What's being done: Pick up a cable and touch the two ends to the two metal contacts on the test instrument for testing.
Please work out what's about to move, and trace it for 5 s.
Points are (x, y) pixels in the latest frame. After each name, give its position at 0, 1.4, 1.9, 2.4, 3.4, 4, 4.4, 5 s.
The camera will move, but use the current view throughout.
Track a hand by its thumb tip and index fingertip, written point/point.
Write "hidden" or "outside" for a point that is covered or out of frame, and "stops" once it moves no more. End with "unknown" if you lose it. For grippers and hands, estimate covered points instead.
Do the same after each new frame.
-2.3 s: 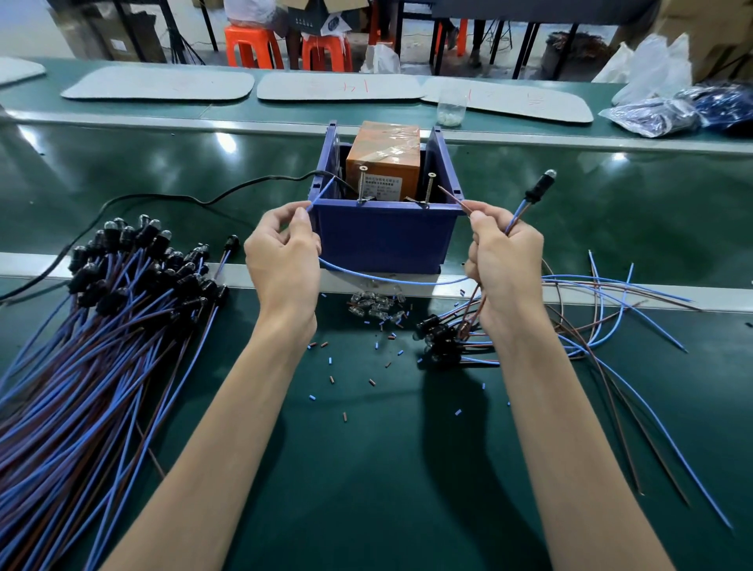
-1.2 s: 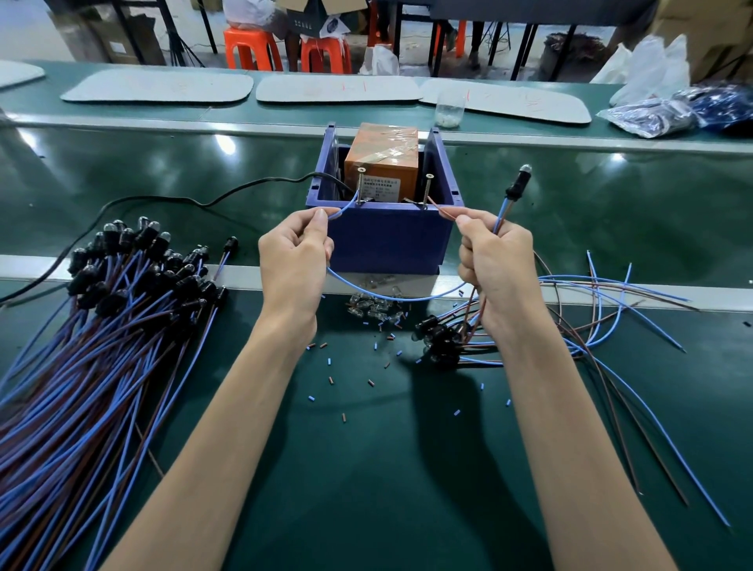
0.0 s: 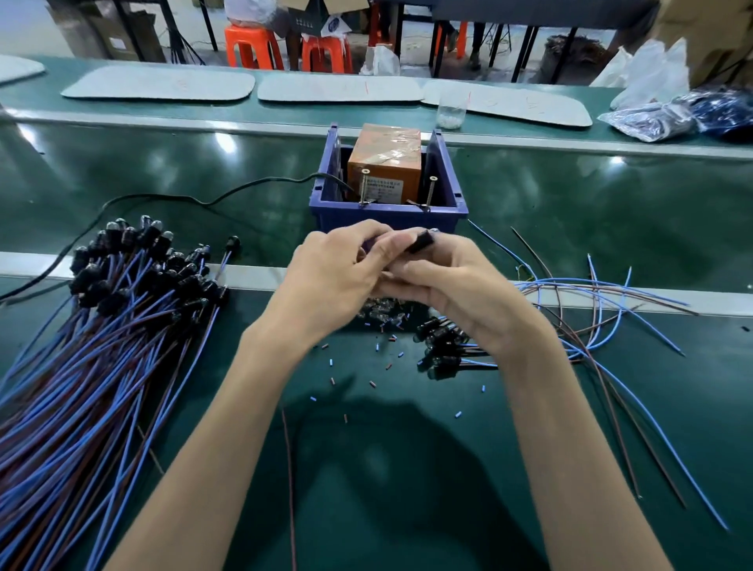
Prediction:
blue and brown cable with black bulb socket: (382, 250) (267, 360) (263, 383) (224, 433) (207, 395) (203, 403) (180, 377) (196, 391)
small clear bulb: (432, 233) hidden hidden hidden hidden hidden (463, 258) (387, 351)
left hand: (415, 231)/(409, 241) (411, 295)/(393, 308) (408, 319)/(395, 346) (407, 298)/(386, 336) (389, 317)/(387, 327) (414, 301)/(372, 334) (359, 256)/(333, 288) (368, 268)/(382, 283)
right hand: (388, 260)/(374, 250) (404, 272)/(414, 312) (400, 297)/(415, 336) (405, 285)/(426, 324) (402, 295)/(411, 336) (408, 289)/(413, 334) (473, 242)/(491, 282) (377, 310)/(376, 292)

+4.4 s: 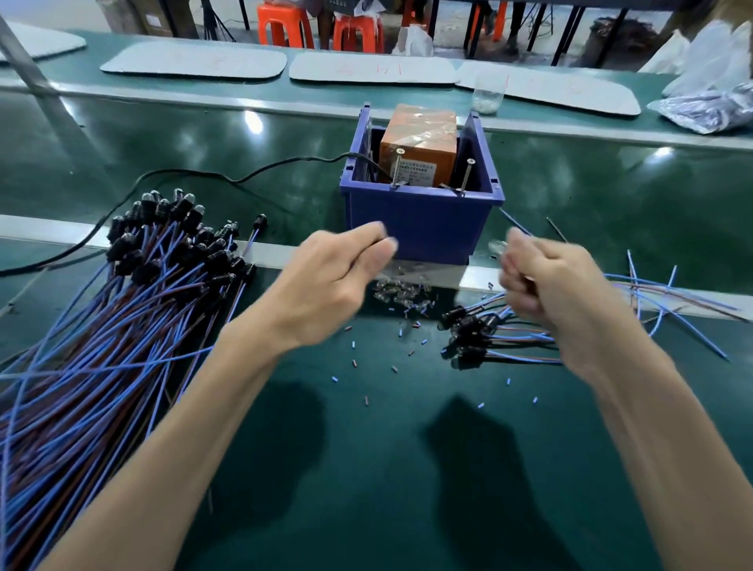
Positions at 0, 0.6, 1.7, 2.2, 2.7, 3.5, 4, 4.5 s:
blue and brown cable with black bulb socket: (206, 351) (220, 366) (264, 362) (277, 354) (285, 346) (294, 365) (253, 379) (264, 381)
small clear bulb: (498, 248) (411, 341) stops
small clear bulb: hidden hidden (464, 249) (442, 263) (446, 261) (456, 280) (462, 291) hidden
left hand: (388, 241)/(360, 272) (396, 254)/(410, 271) (439, 268)/(459, 264) (431, 263)/(448, 259) (434, 263)/(450, 263) (436, 278)/(457, 278) (448, 291)/(449, 304) (453, 294)/(453, 307)
right hand: (507, 234)/(525, 276) (400, 298)/(400, 281) (460, 255)/(479, 241) (445, 265)/(449, 244) (459, 252)/(453, 249) (443, 276)/(437, 264) (461, 280)/(485, 315) (458, 284)/(490, 322)

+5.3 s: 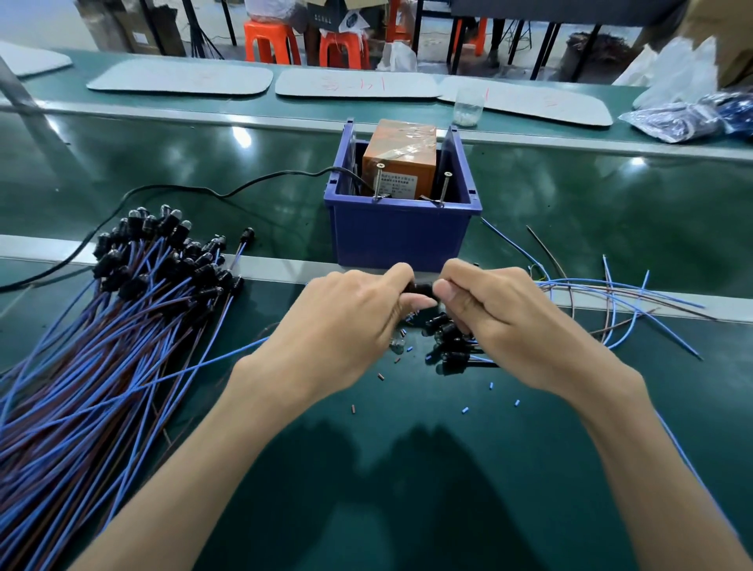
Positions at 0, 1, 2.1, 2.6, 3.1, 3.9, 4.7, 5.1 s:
blue and brown cable with black bulb socket: (256, 344) (184, 340) (277, 327) (394, 215) (325, 219) (332, 222) (331, 233) (415, 297)
left hand: (432, 297)/(390, 298) (381, 249)/(349, 261) (406, 311)/(410, 287) (302, 187)/(372, 207) (272, 188)/(280, 182) (293, 204)/(299, 192) (310, 209)/(315, 243) (284, 221)/(309, 225)
right hand: (434, 278)/(463, 309) (389, 334)/(386, 329) (405, 300)/(391, 284) (516, 229)/(503, 219) (618, 307)/(620, 296) (456, 344)/(437, 341) (433, 221)/(348, 294) (580, 214)/(539, 233)

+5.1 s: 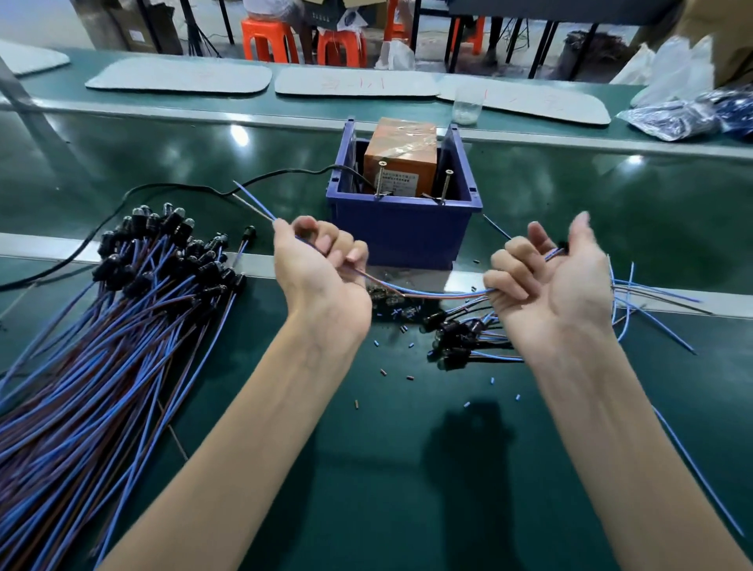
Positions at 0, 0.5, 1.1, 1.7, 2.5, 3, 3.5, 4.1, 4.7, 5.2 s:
blue and brown cable with black bulb socket: (418, 293) (472, 360) (482, 362) (441, 356) (440, 303) (442, 308) (440, 309) (443, 297) stops
small clear bulb: hidden (587, 199) (524, 206) (544, 212) (528, 187) (527, 182) (526, 181) (538, 186) (525, 183) (527, 181)
left hand: (288, 218)/(313, 222) (411, 247)/(429, 253) (433, 273)/(467, 283) (383, 230)/(416, 235) (339, 208)/(347, 216) (351, 214)/(363, 214) (356, 218)/(369, 219) (344, 216)/(357, 221) (351, 214)/(364, 214) (358, 215)/(371, 214)
right hand: (578, 211)/(539, 229) (501, 206)/(492, 221) (449, 227)/(435, 257) (482, 230)/(466, 242) (478, 219)/(463, 206) (477, 220)/(461, 205) (477, 222)/(459, 205) (485, 223)/(470, 207) (477, 222)/(458, 206) (478, 224)/(460, 207)

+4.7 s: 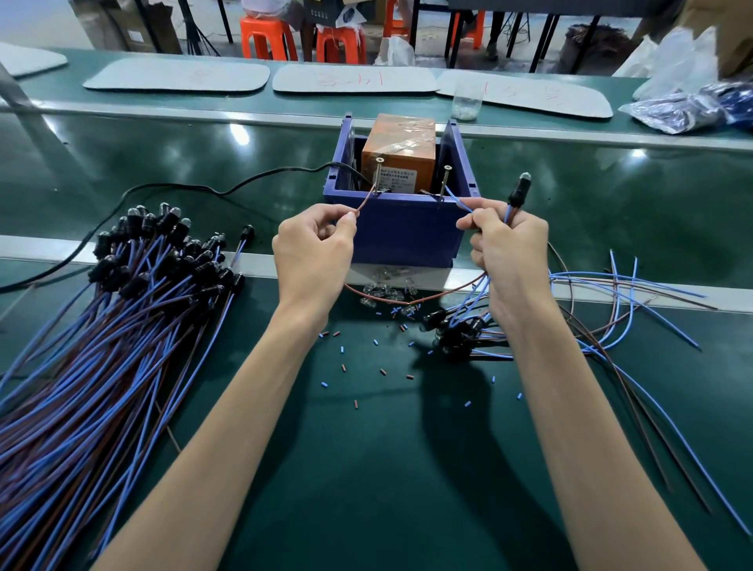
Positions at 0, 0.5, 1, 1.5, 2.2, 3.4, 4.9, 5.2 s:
blue and brown cable with black bulb socket: (438, 295) (440, 296) (438, 294) (441, 299) (592, 218) (557, 317) hidden hidden
blue and brown cable with black bulb socket: hidden hidden hidden hidden hidden hidden (421, 275) (443, 337)
small clear bulb: (526, 178) (528, 177) (527, 177) (529, 178) (594, 182) hidden hidden hidden
left hand: (348, 212)/(362, 212) (355, 214)/(369, 212) (356, 215)/(368, 213) (359, 215)/(372, 217) (395, 272)/(426, 281) (230, 262)/(211, 249) (275, 236)/(304, 229) (383, 205)/(405, 237)
right hand: (477, 219)/(458, 203) (479, 220)/(460, 204) (476, 220)/(458, 205) (480, 217)/(461, 208) (620, 157)/(604, 144) (459, 270)/(453, 259) (522, 175)/(554, 210) (493, 168)/(501, 222)

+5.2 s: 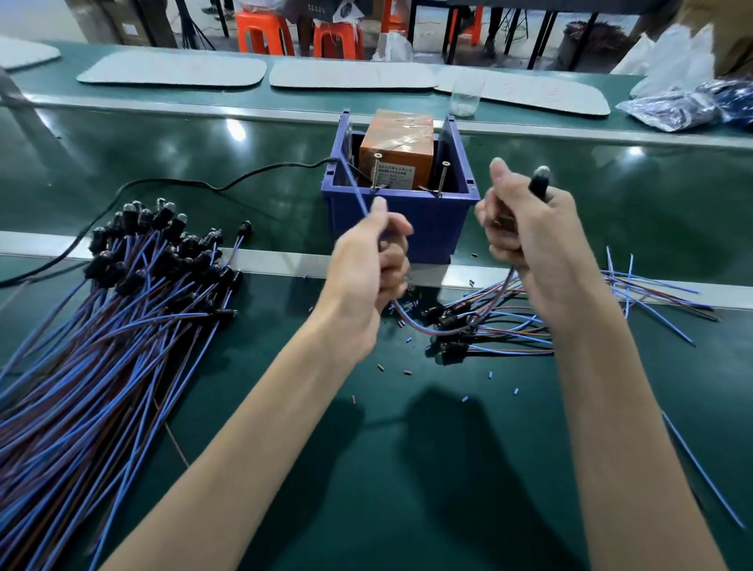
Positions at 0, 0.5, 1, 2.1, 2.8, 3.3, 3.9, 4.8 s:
blue and brown cable with black bulb socket: (441, 332) (439, 363) (450, 347) (449, 317) (432, 301) (430, 296) (432, 296) (441, 299)
left hand: (381, 199)/(404, 232) (455, 279)/(445, 286) (426, 240)/(457, 237) (377, 207)/(376, 200) (351, 229)/(352, 201) (345, 232)/(360, 208) (345, 233)/(361, 208) (358, 235)/(366, 216)
right hand: (491, 163)/(499, 217) (445, 189)/(440, 196) (455, 197)/(453, 197) (474, 207)/(454, 203) (463, 220)/(457, 196) (467, 225)/(456, 192) (470, 226)/(451, 200) (498, 193)/(476, 201)

